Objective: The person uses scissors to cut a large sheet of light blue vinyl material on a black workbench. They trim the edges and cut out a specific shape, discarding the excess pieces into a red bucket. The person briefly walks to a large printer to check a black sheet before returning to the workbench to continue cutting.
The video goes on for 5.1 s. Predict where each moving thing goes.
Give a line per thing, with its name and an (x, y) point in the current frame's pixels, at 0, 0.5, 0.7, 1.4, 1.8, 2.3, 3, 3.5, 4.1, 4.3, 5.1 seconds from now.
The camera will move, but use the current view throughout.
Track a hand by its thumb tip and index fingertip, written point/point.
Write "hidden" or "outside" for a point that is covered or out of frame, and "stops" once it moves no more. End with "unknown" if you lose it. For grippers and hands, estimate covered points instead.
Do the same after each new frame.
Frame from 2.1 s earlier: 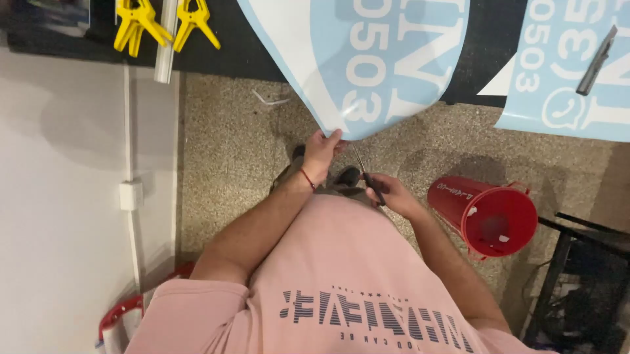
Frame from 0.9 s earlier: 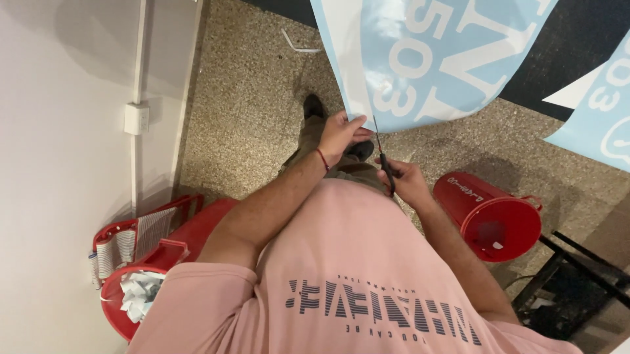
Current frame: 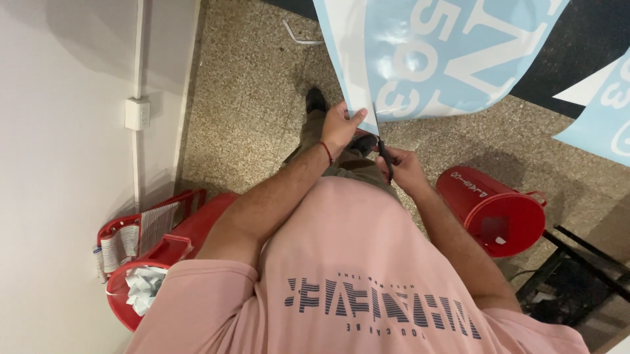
black-handled scissors: (382, 147) (379, 140) (379, 141) (376, 137) (376, 139) (378, 134) (375, 137) (372, 131) (372, 119) (372, 121) (374, 113)
left hand: (362, 108)/(358, 106) (363, 114)/(359, 112) (364, 114)/(360, 112) (364, 84)/(356, 95) (360, 83)/(357, 94) (365, 96)/(361, 105) (363, 73)/(356, 86) (363, 85)/(353, 96) (364, 93)/(357, 101) (364, 93)/(356, 101) (360, 71)/(351, 84)
right hand: (374, 157)/(376, 157) (372, 150)/(372, 147) (372, 151)/(371, 147) (368, 145)/(375, 157) (368, 148)/(372, 157) (369, 145)/(368, 144) (367, 150)/(366, 143) (361, 140)/(360, 133) (362, 134)/(362, 126) (362, 134)/(362, 127) (363, 128)/(363, 121)

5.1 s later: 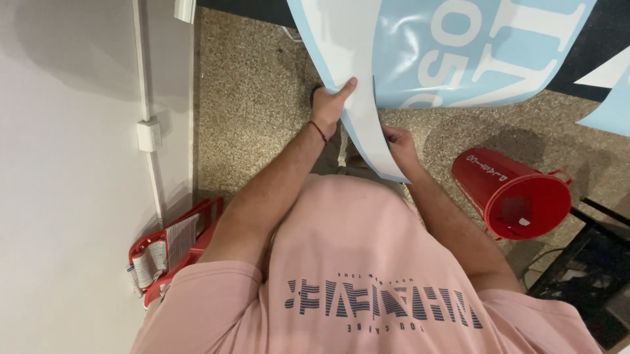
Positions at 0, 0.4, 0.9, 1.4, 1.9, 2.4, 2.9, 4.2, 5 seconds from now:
black-handled scissors: (379, 118) (378, 107) (379, 102) (380, 101) (381, 101) (382, 97) (384, 97) (387, 69) (395, 55)
large light blue vinyl sheet with white lettering: (433, 53) (434, 52) (436, 53) (434, 51) (434, 50) (437, 46) (437, 44) (436, 32) (441, 27)
left hand: (360, 78)/(353, 90) (363, 79)/(355, 90) (364, 84)/(356, 91) (365, 90)/(356, 96) (368, 93)/(359, 97) (367, 93)/(356, 98) (358, 85)/(350, 92) (361, 93)/(350, 105) (362, 97)/(354, 108)
right hand: (369, 135)/(369, 127) (369, 136)/(370, 128) (370, 128)/(368, 126) (366, 124)/(365, 121) (367, 121)/(367, 119) (367, 115)/(367, 114) (369, 108)/(367, 106) (367, 83)/(366, 86) (383, 57)/(379, 70)

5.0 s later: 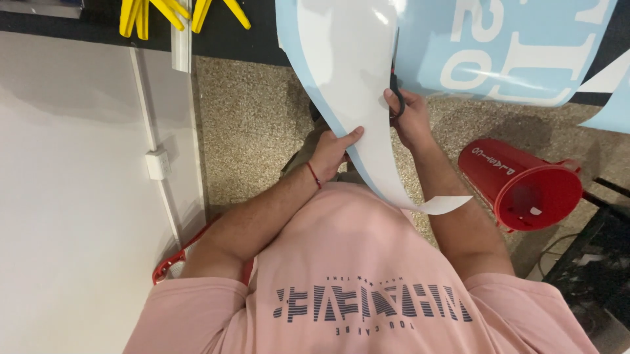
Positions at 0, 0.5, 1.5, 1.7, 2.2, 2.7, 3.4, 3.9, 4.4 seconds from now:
black-handled scissors: (395, 83) (393, 79) (396, 70) (398, 62) (401, 51) (403, 39) (404, 29) (403, 39) (388, 70)
large light blue vinyl sheet with white lettering: (438, 53) (436, 53) (438, 53) (438, 52) (440, 48) (445, 43) (448, 43) (446, 38) (433, 23)
left hand: (366, 126)/(359, 134) (366, 127)/(359, 135) (367, 133)/(358, 141) (369, 136)/(360, 144) (366, 141)/(364, 142) (367, 144)/(364, 144) (368, 150)/(365, 149) (362, 150)/(357, 149) (345, 97)/(340, 86)
right hand: (383, 87)/(379, 97) (379, 81)/(382, 99) (381, 73)/(385, 89) (385, 63)/(389, 84) (388, 53)/(390, 76) (392, 42)/(394, 68) (393, 30)/(395, 58) (389, 51)/(388, 54) (377, 83)/(383, 80)

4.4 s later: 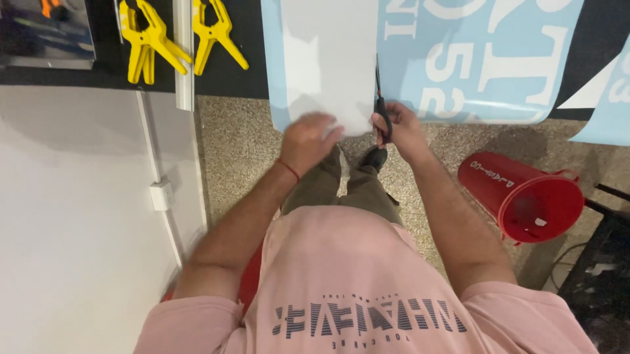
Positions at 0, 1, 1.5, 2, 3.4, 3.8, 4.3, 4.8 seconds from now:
black-handled scissors: (380, 103) (378, 83) (376, 85) (376, 76) (378, 50) (380, 48) (382, 41) (382, 29)
large light blue vinyl sheet with white lettering: (418, 61) (426, 26) (422, 29) (422, 27) (426, 20) (425, 21) (428, 18) (428, 16)
left hand: (341, 131)/(336, 121) (327, 55)/(313, 8) (324, 57)/(313, 13) (325, 57)/(314, 15) (326, 62)/(317, 18) stops
right hand: (371, 116)/(376, 112) (372, 92)/(375, 97) (367, 95)/(372, 100) (368, 88)/(373, 92) (370, 61)/(374, 69) (372, 62)/(376, 67) (372, 57)/(379, 59) (373, 41)/(378, 47)

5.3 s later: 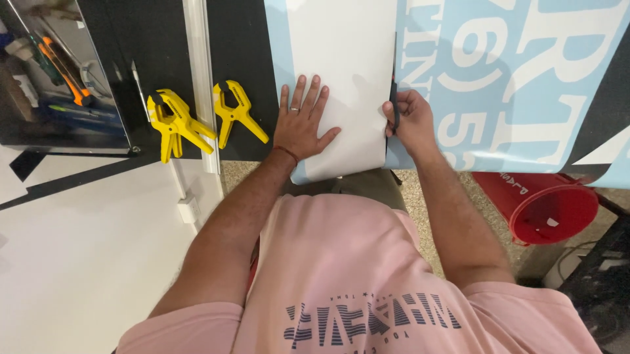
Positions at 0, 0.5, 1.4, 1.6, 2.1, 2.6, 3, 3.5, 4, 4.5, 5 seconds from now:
black-handled scissors: (394, 85) (396, 74) (397, 46) (397, 38) (399, 25) (400, 16) (401, 1) outside outside outside outside
large light blue vinyl sheet with white lettering: (440, 85) (442, 83) (448, 62) (449, 57) (451, 52) (452, 52) (455, 53) (455, 52) (462, 48) (473, 41) (478, 43)
right hand: (384, 101)/(389, 101) (385, 91)/(391, 91) (387, 64)/(395, 64) (387, 57)/(395, 57) (388, 44)/(396, 45) (388, 35)/(397, 37) (388, 16)/(401, 27) (389, 12)/(401, 24) outside outside outside

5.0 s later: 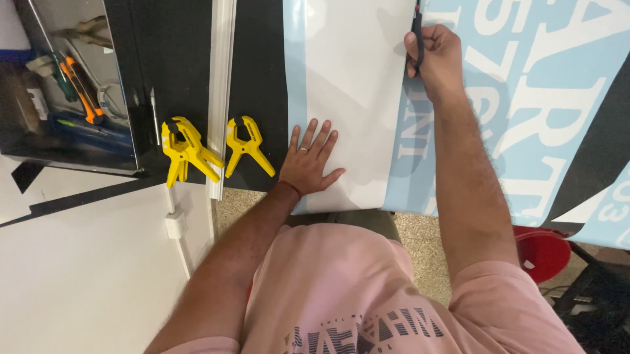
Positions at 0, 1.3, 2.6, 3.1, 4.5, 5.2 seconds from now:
black-handled scissors: (417, 28) (405, 136) (408, 104) (411, 87) (419, 34) (426, 14)
large light blue vinyl sheet with white lettering: (472, 106) hidden (449, 118) (452, 118) (464, 107) (482, 104)
right hand: (406, 28)/(415, 39) (397, 149)/(407, 153) (397, 117)/(406, 122) (400, 98)/(409, 105) (407, 40)/(416, 50) (414, 7)/(422, 19)

